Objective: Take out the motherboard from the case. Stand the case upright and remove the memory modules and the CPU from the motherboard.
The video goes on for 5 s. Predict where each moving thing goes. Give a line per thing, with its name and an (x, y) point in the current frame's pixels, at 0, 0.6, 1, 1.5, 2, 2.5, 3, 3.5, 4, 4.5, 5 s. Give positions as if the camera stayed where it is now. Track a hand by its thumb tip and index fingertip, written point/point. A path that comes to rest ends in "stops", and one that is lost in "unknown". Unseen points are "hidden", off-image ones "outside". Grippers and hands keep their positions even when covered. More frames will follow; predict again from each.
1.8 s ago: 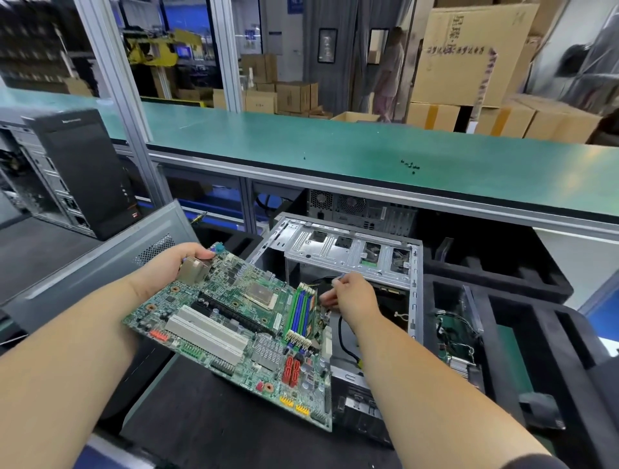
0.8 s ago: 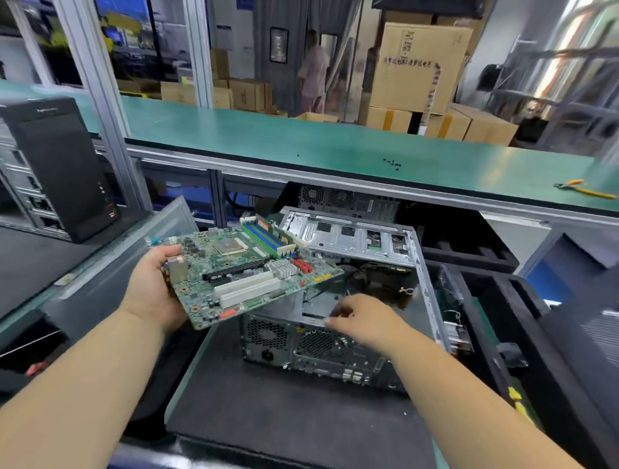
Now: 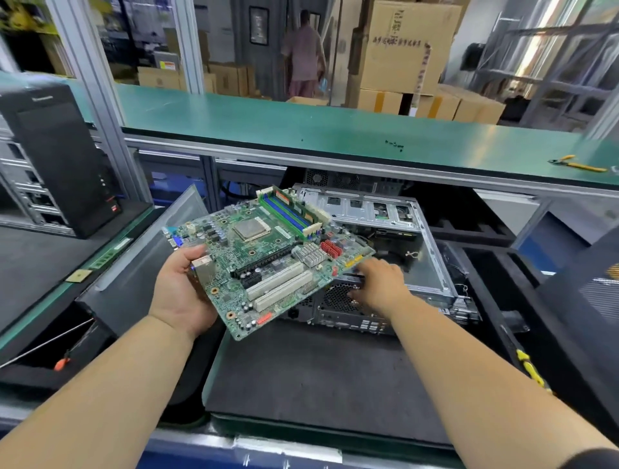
green motherboard: (269, 257) (419, 299) (488, 330) (462, 384) (465, 385) (480, 387) (470, 378) stops
open black computer case: (363, 256) (346, 257) (346, 257) (346, 257) (346, 257) (346, 257) (346, 257) (356, 258) (357, 258) (356, 252) (355, 202)
green memory module: (295, 206) (509, 263) (607, 305) (563, 357) (561, 357) (576, 357) hidden hidden hidden hidden hidden
square CPU chip: (251, 228) (450, 264) (555, 300) (513, 351) (512, 355) (532, 356) (513, 351) hidden hidden hidden hidden
left hand: (207, 249)/(231, 235) (403, 270)/(409, 276) (532, 297)/(528, 299) (495, 363)/(481, 363) (494, 365)/(465, 359) (508, 327)/(483, 306) (408, 253)/(415, 243) (302, 221)/(311, 214) (307, 231)/(295, 238) (291, 238)/(290, 235) (285, 212)/(292, 188)
right hand: (349, 291)/(349, 272) (518, 285)/(510, 288) (607, 335)/(599, 333) (573, 380)/(573, 385) (573, 380)/(577, 379) (578, 343)/(579, 328) (462, 266)/(456, 265) (416, 247)/(428, 253) (417, 243)/(424, 245) (435, 250)/(431, 248) (433, 218)/(424, 204)

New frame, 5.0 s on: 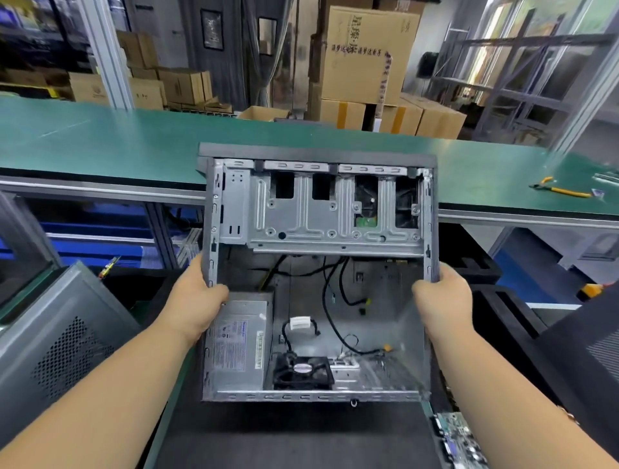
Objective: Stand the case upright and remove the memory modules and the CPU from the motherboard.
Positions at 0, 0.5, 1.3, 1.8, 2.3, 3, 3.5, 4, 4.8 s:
open black computer case: (319, 276) (318, 260) (319, 286) (317, 265) (314, 279) (314, 290) (312, 282) (314, 252) (307, 253)
left hand: (221, 294)/(228, 260) (227, 286)/(218, 248) (240, 320)/(224, 324) (242, 296)/(233, 297) (239, 310)/(231, 306) (198, 346)/(211, 332) (202, 298)/(223, 300) (219, 261)/(239, 268) (223, 268)/(240, 270)
right hand: (424, 291)/(413, 277) (413, 290)/(409, 273) (406, 346)/(410, 340) (408, 325)/(412, 321) (406, 338)/(405, 330) (437, 351)/(415, 335) (400, 303)/(389, 306) (390, 279)/(384, 271) (437, 290)/(414, 300)

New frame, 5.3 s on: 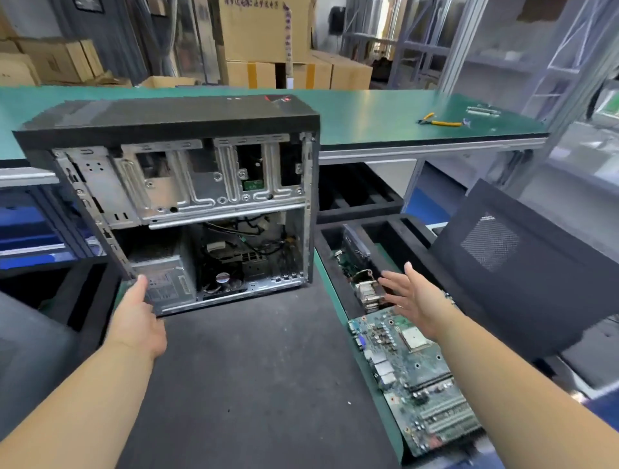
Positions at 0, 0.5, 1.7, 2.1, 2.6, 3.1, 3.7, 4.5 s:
green motherboard: (424, 375) (415, 367) (281, 380) (242, 396) (253, 395) (256, 389) (241, 385) (244, 386)
green memory module: hidden (462, 327) (294, 317) (241, 332) (246, 331) (230, 334) (214, 335) (214, 335)
square CPU chip: (414, 337) (420, 339) (264, 356) (214, 375) (218, 371) (222, 384) stops
left hand: (151, 273)/(157, 281) (367, 329)/(353, 320) (253, 436)/(231, 404) (204, 456)/(180, 420) (175, 366)/(159, 355) (177, 380)/(161, 385) (166, 353)/(164, 364) (170, 335)/(169, 354)
right hand: (403, 264)/(380, 273) (474, 318)/(472, 311) (307, 323)/(315, 299) (260, 336)/(271, 316) (315, 359)/(328, 363) (287, 326)/(307, 316) (257, 314)/(257, 320) (253, 317)/(257, 334)

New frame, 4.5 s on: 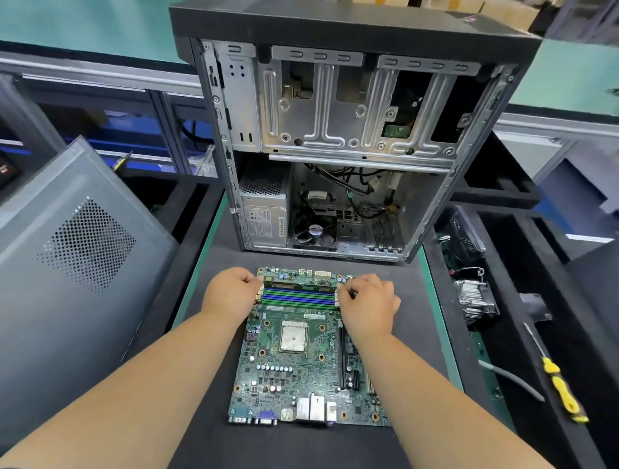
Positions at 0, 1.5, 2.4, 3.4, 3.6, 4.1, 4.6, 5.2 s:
green memory module: (299, 287) (282, 284) (347, 282) (443, 293) (440, 290) (433, 290) stops
left hand: (259, 273)/(255, 291) (270, 295)/(269, 279) (267, 288)/(257, 288) (326, 280)/(331, 272) (329, 282)/(336, 274) (324, 290)/(335, 282) (291, 339)/(298, 325) (296, 351)/(301, 321)
right hand: (341, 282)/(341, 300) (293, 283)/(293, 277) (353, 277)/(352, 287) (452, 288)/(449, 286) (446, 285)/(444, 282) (437, 286)/(439, 291) (399, 292)/(397, 288) (299, 359)/(299, 322)

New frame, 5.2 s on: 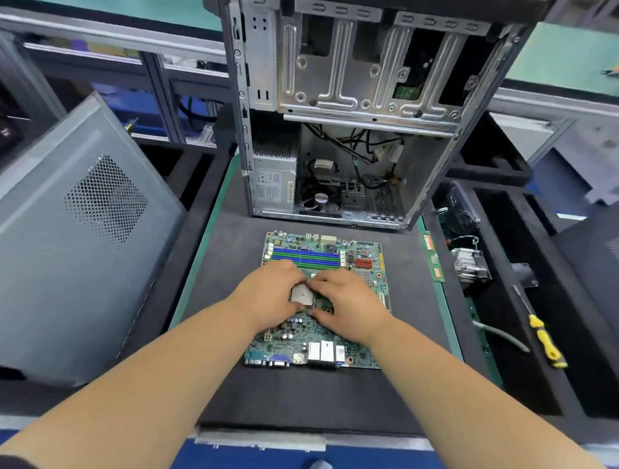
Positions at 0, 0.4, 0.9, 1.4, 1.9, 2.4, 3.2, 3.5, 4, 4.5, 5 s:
square CPU chip: (303, 295) (303, 295) (303, 295) (303, 295) (303, 295) (303, 295) hidden hidden hidden (304, 284) (346, 239)
left hand: (306, 304)/(310, 279) (307, 302)/(310, 278) (296, 307)/(305, 271) (280, 299)/(286, 276) (288, 301)/(286, 286) (290, 302)/(287, 286) (287, 302)/(283, 287) (288, 302)/(283, 287) (285, 304)/(282, 288) (278, 278)/(285, 275) (343, 239)/(350, 234)
right hand: (309, 311)/(308, 279) (319, 315)/(315, 287) (318, 269)/(315, 267) (318, 260)/(314, 260) (294, 307)/(291, 287) (296, 304)/(298, 295) (297, 308)/(293, 296) (294, 303)/(291, 291) (295, 302)/(294, 297) (295, 299)/(284, 269) (372, 238)/(363, 231)

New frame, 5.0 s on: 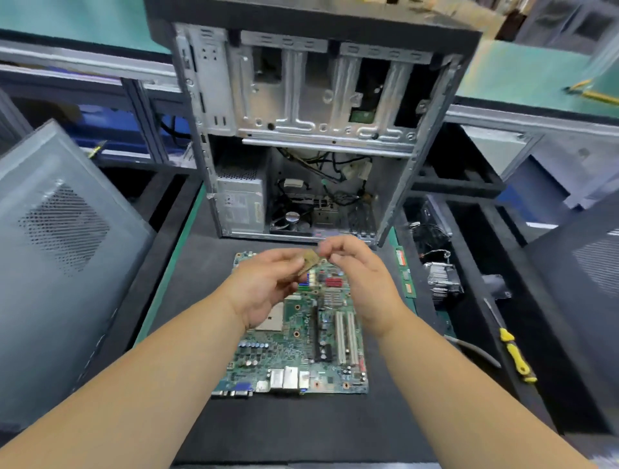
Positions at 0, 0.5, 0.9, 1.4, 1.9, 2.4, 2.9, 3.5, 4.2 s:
square CPU chip: (309, 261) (389, 290) (417, 307) stops
left hand: (304, 261)/(311, 256) (389, 289)/(394, 280) (404, 286)/(403, 279) (361, 276)/(369, 270) (297, 278)/(308, 274) (237, 308)/(248, 300) (235, 303)/(235, 283) (225, 311)/(228, 280) (216, 317)/(230, 292)
right hand: (331, 260)/(321, 254) (398, 302)/(402, 280) (420, 317)/(418, 293) (417, 315)/(411, 292) (358, 299)/(352, 286) (284, 300)/(281, 299) (275, 332)/(280, 309) (344, 297)/(356, 289) (365, 302)/(359, 305)

